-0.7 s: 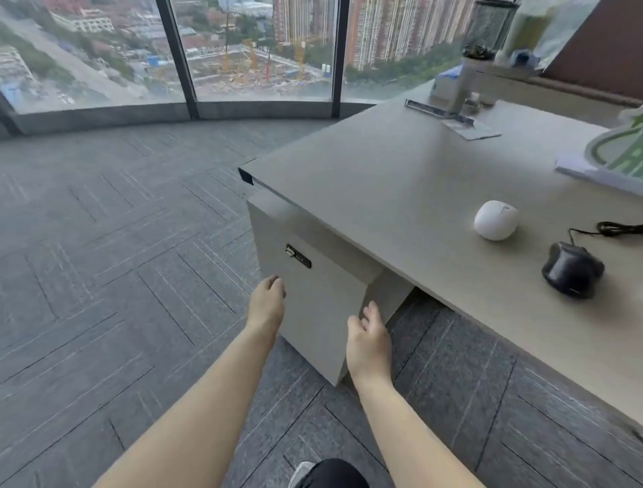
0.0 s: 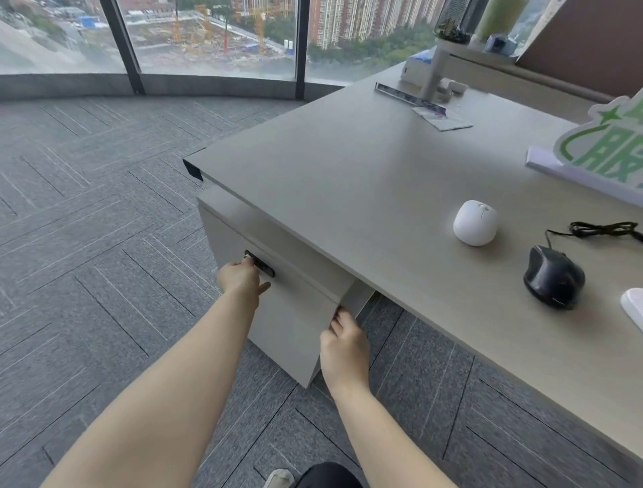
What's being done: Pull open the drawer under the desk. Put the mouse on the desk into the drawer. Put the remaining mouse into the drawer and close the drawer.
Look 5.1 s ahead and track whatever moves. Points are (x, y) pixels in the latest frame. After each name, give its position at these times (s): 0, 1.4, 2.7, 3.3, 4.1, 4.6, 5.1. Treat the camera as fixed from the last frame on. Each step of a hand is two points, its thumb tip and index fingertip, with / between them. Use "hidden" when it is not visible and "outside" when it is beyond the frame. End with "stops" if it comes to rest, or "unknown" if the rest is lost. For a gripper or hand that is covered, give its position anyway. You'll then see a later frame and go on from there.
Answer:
grey desk drawer with lock: (269, 264) (183, 366) stops
round white wireless mouse: (475, 222) (475, 222) (214, 197) (177, 310) (181, 333) stops
glossy black wired mouse: (554, 277) (554, 277) (521, 165) (241, 301) (255, 327) stops
flat pinkish-white wireless mouse: (635, 305) (635, 305) (635, 305) (635, 305) (635, 305) (631, 316) (602, 304)
left hand: (250, 261)/(253, 264) (228, 291)/(233, 267) (231, 219)/(189, 175) (186, 317)/(162, 307) (267, 239)/(271, 222) outside outside
right hand: (327, 338)/(324, 309) (478, 352)/(455, 326) (472, 193)/(528, 134) (242, 313)/(242, 284) (361, 268)/(345, 249) outside outside

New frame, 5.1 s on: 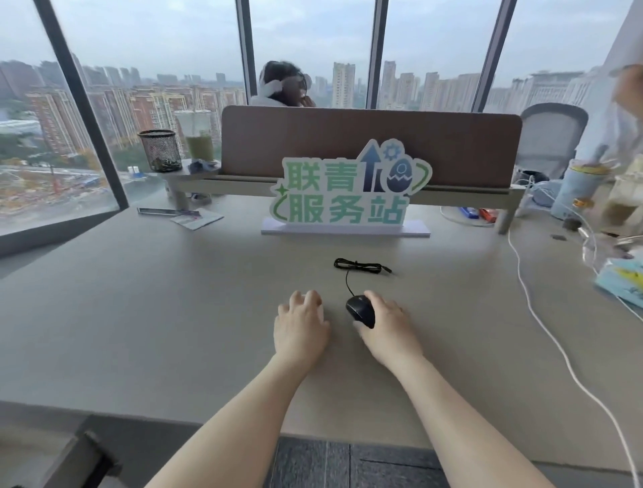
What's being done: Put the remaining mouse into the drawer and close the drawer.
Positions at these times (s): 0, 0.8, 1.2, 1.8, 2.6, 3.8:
grey desk drawer with lock: (40, 463) (40, 463) (40, 463) (40, 463) outside (11, 456)
flat pinkish-white wireless mouse: (318, 314) outside outside outside outside hidden
long black wired mouse: (363, 311) outside outside outside outside hidden
left hand: (321, 322)/(316, 305) outside outside outside outside outside
right hand: (358, 323)/(366, 295) outside outside outside outside (42, 486)/(111, 431)

